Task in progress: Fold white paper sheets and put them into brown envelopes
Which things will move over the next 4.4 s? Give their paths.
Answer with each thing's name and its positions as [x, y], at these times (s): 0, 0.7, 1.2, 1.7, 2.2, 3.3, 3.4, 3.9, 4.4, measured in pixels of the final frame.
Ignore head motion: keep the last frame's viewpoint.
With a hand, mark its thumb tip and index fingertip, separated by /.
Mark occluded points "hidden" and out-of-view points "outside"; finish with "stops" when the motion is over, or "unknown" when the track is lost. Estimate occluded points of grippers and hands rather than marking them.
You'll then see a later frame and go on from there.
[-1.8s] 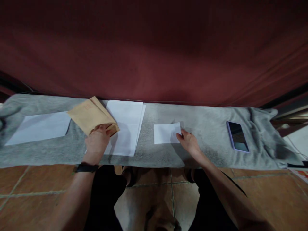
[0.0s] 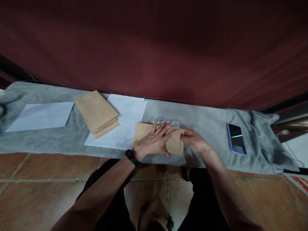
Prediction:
folded white paper: [168, 124] [168, 124] [168, 124] [168, 124] [168, 124] [168, 124] [169, 125] [171, 131] [182, 122]
brown envelope: [158, 139] [161, 136] [163, 133] [163, 132] [169, 133] [163, 131] [162, 129] [148, 123] [147, 123]
left hand: [169, 155]/[178, 131] [170, 150]/[175, 126] [167, 147]/[173, 125] [169, 146]/[173, 124] [167, 148]/[173, 126] [161, 141]/[166, 120] [159, 140]/[163, 117] [145, 133]/[145, 111] [143, 134]/[144, 112]
right hand: [179, 138]/[175, 135] [180, 133]/[178, 130] [183, 129]/[184, 127] [184, 128]/[179, 128] [184, 136]/[182, 137] [186, 133]/[185, 140] [183, 134]/[181, 136] [172, 131]/[179, 127] [185, 125]/[187, 127]

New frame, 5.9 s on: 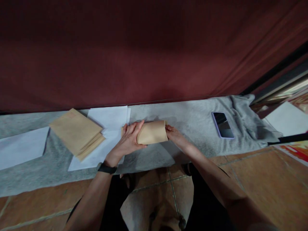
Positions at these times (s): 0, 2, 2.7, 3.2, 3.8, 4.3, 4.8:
brown envelope: [146, 133] [156, 124] [156, 129] stops
left hand: [146, 146]/[143, 121] [154, 142]/[151, 131] [157, 146]/[145, 131] [154, 146]/[144, 131] [155, 145]/[145, 131] [146, 136]/[146, 132] [163, 126]/[162, 118]

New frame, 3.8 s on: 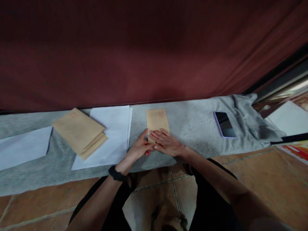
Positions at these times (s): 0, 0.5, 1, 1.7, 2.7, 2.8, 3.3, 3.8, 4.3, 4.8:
left hand: [157, 144]/[147, 131] [148, 135]/[148, 131] [164, 126]/[164, 117] [166, 135]/[168, 124] [174, 164]/[172, 145] [174, 165]/[172, 145] [172, 169]/[173, 147] [167, 165]/[172, 150] [163, 156]/[172, 151] [161, 148]/[164, 146]
right hand: [154, 148]/[149, 136] [154, 162]/[148, 149] [155, 150]/[156, 156] [159, 148]/[161, 157] [163, 134]/[159, 126] [163, 132]/[160, 123] [163, 134]/[160, 124] [165, 145]/[159, 134] [166, 144]/[160, 136] [166, 131]/[162, 123]

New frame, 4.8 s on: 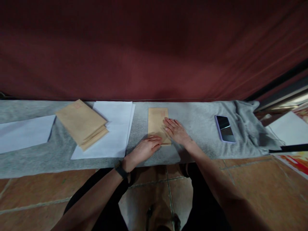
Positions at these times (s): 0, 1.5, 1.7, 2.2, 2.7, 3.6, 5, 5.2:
left hand: [161, 146]/[163, 145] [158, 145]/[163, 137] [173, 158]/[172, 141] [161, 148]/[159, 133] [164, 150]/[168, 139] [169, 160]/[170, 144] [160, 160]/[165, 145] [160, 159]/[164, 144]
right hand: [166, 130]/[163, 122] [168, 143]/[164, 130] [169, 141]/[164, 130] [168, 143]/[164, 129] [163, 130]/[162, 121] [152, 133]/[149, 124] [164, 139]/[163, 127] [163, 143]/[163, 130]

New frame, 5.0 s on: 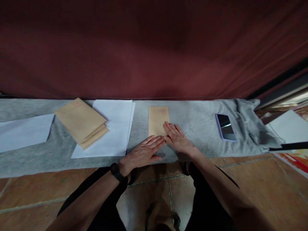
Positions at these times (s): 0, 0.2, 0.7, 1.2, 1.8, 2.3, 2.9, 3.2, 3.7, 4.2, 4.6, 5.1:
brown envelope: [159, 124] [159, 124] [159, 124] [159, 125] [163, 114] [165, 119] [162, 123] stops
left hand: [161, 159]/[166, 143] [161, 158]/[165, 143] [155, 150]/[156, 136] [153, 142]/[151, 126] [163, 128]/[161, 121] [165, 135]/[163, 127] [157, 138]/[155, 127] [155, 138]/[153, 127] [161, 128]/[162, 120] [168, 121]/[169, 114] [173, 125]/[173, 117] [174, 138]/[174, 128]
right hand: [164, 137]/[163, 125] [164, 142]/[164, 128] [167, 143]/[165, 129] [167, 143]/[165, 129] [165, 132]/[164, 120] [170, 128]/[166, 121] [166, 128]/[166, 118] [165, 122]/[167, 113] [163, 133]/[164, 122] [167, 157]/[160, 146] [171, 151]/[165, 150] [177, 135]/[174, 139]

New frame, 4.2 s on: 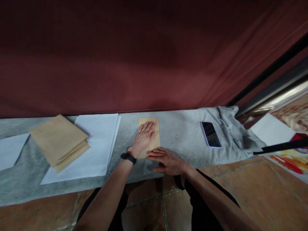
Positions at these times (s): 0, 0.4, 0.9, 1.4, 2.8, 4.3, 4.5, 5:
brown envelope: [149, 137] [148, 137] [148, 137] [148, 136] [148, 137] [178, 127] [190, 129] [190, 131]
left hand: [155, 133]/[156, 125] [159, 137]/[160, 128] [160, 150]/[161, 139] [163, 169]/[163, 151] [147, 176]/[155, 168] [162, 145]/[159, 142] [160, 146]/[158, 144] [161, 148]/[159, 147]
right hand: [152, 173]/[145, 160] [155, 166]/[149, 165] [162, 147]/[160, 151] [156, 139]/[153, 135] [152, 164]/[147, 153] [191, 136]/[192, 139] [204, 139]/[204, 140] [204, 146]/[205, 146]

